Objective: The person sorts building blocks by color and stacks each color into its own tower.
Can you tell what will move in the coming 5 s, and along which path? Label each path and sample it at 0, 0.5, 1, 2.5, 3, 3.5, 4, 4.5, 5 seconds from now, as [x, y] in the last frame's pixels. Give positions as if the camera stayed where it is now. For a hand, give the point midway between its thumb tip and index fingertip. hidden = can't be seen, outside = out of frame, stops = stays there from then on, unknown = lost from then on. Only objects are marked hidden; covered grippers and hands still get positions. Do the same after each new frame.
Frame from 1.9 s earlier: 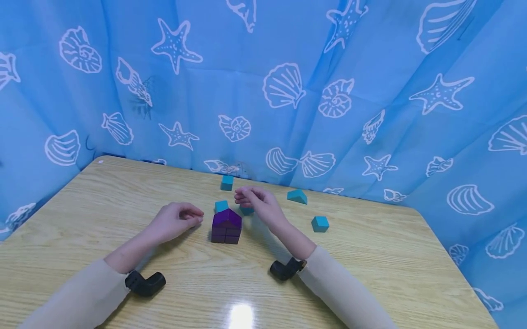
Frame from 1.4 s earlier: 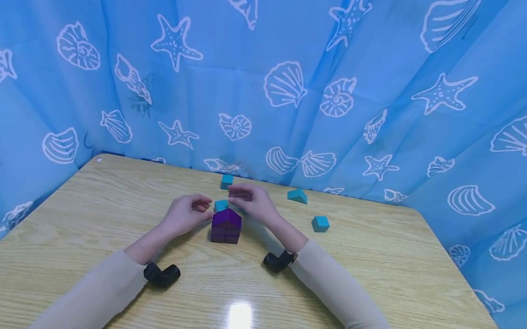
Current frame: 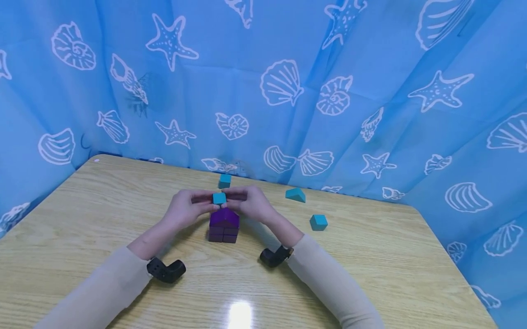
teal cube block: [219, 198] [225, 187] [243, 185] [278, 216] [276, 226] [275, 231] stops
left hand: [222, 199] [227, 188] [245, 185] [280, 214] [281, 229] [279, 232] stops
right hand: [228, 198] [234, 187] [252, 185] [284, 217] [283, 227] [281, 231] [281, 233] [283, 233] [284, 225]

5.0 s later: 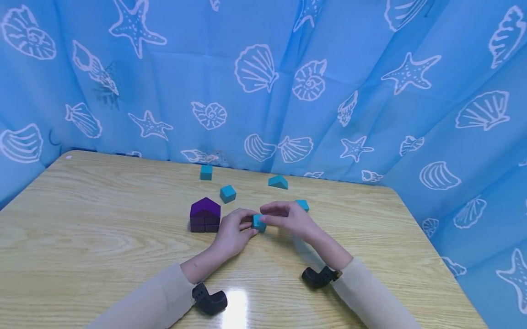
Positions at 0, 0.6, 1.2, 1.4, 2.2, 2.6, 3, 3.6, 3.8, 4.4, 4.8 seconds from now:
teal cube block: [228, 194] [228, 194] [228, 194] [228, 194] [229, 194] [237, 192] [250, 193] [268, 204] [272, 207] [274, 219] [273, 222]
right hand: [266, 213] [253, 196] [240, 190] [237, 189] [236, 190] [245, 190] [258, 191] [276, 203] [280, 207] [282, 217] [281, 221]

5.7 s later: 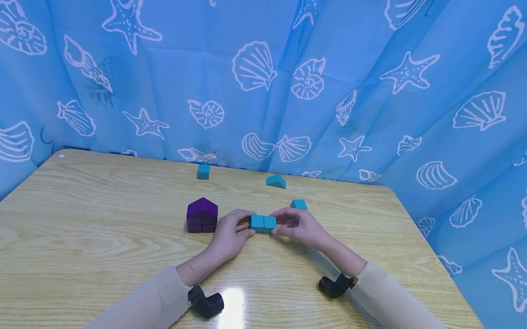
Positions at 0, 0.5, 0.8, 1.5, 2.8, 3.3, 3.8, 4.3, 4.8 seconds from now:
teal cube block: [299, 205] [299, 205] [299, 205] [299, 205] [297, 208] [295, 209] [282, 207] [267, 212] [261, 217]
right hand: [276, 223] [282, 218] [292, 210] [302, 203] [304, 205] [301, 206] [289, 205] [274, 211] [265, 215]

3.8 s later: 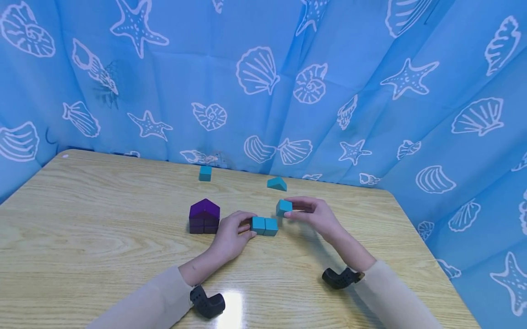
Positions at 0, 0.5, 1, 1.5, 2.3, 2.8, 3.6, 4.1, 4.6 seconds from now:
teal cube block: [284, 208] [269, 214] [263, 218] stops
right hand: [290, 207] [275, 212] [267, 217] unknown

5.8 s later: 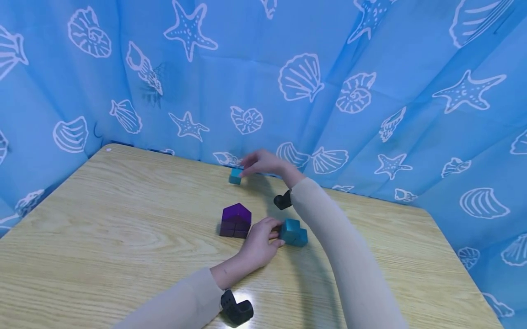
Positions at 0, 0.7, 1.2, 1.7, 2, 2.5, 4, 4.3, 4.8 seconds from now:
teal cube block: [236, 176] [235, 176] [240, 168] [250, 163] [259, 162] [281, 170] [315, 222] [311, 226] [309, 228]
right hand: [244, 170] [240, 174] [244, 167] [255, 163] [264, 162] [287, 168] [320, 222] [317, 226] [313, 228]

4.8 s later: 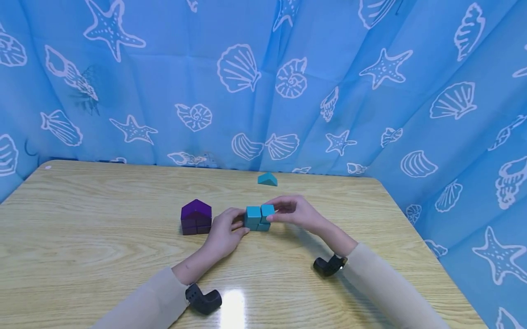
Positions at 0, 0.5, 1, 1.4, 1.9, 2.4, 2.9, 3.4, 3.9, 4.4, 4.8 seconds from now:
right hand: [272, 212] [270, 213] [270, 213] [272, 207] [282, 187] [281, 178] [277, 176] [274, 177] [275, 177] [277, 178] [275, 183]

